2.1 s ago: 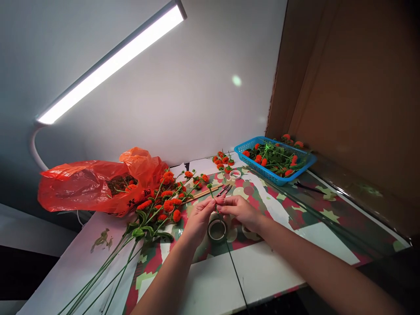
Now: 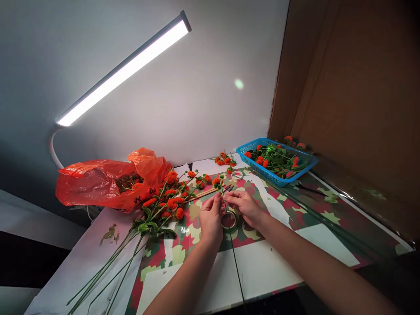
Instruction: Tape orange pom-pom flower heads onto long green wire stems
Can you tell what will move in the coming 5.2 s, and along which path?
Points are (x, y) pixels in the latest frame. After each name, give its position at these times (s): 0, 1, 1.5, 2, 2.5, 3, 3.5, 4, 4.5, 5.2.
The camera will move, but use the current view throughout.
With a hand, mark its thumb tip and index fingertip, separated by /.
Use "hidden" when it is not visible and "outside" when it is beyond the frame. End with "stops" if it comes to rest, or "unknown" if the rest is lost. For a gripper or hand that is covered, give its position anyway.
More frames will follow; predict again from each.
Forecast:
long green wire stem: (233, 252) (233, 256) (232, 255) (224, 256) (225, 253) (226, 251) (230, 252) (218, 252) stops
orange pom-pom flower head: (217, 182) (218, 182) (219, 181) (220, 180) (227, 181) (227, 180) (228, 181) (223, 181) (222, 181) (220, 178)
left hand: (221, 194)/(222, 196) (225, 198)/(222, 197) (227, 201)/(223, 194) (223, 201)/(220, 194) (226, 202)/(223, 196) (226, 200)/(224, 199) (228, 201)/(227, 202) (223, 200)/(220, 204) (222, 203)/(221, 206) (223, 199)/(223, 202)
right hand: (224, 196)/(223, 200) (224, 195)/(222, 198) (224, 195)/(221, 195) (224, 195)/(220, 195) (226, 193)/(224, 192) (223, 192)/(224, 194) (226, 190)/(224, 189) (224, 193)/(225, 196) stops

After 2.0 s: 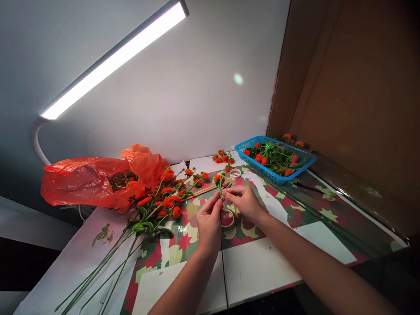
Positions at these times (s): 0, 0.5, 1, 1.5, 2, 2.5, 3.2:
left hand: (222, 200)/(218, 192) (225, 200)/(222, 194) (225, 198)/(223, 198) (227, 200)/(225, 201) (221, 199)/(219, 202) (221, 201)/(220, 204) (221, 197)/(221, 201)

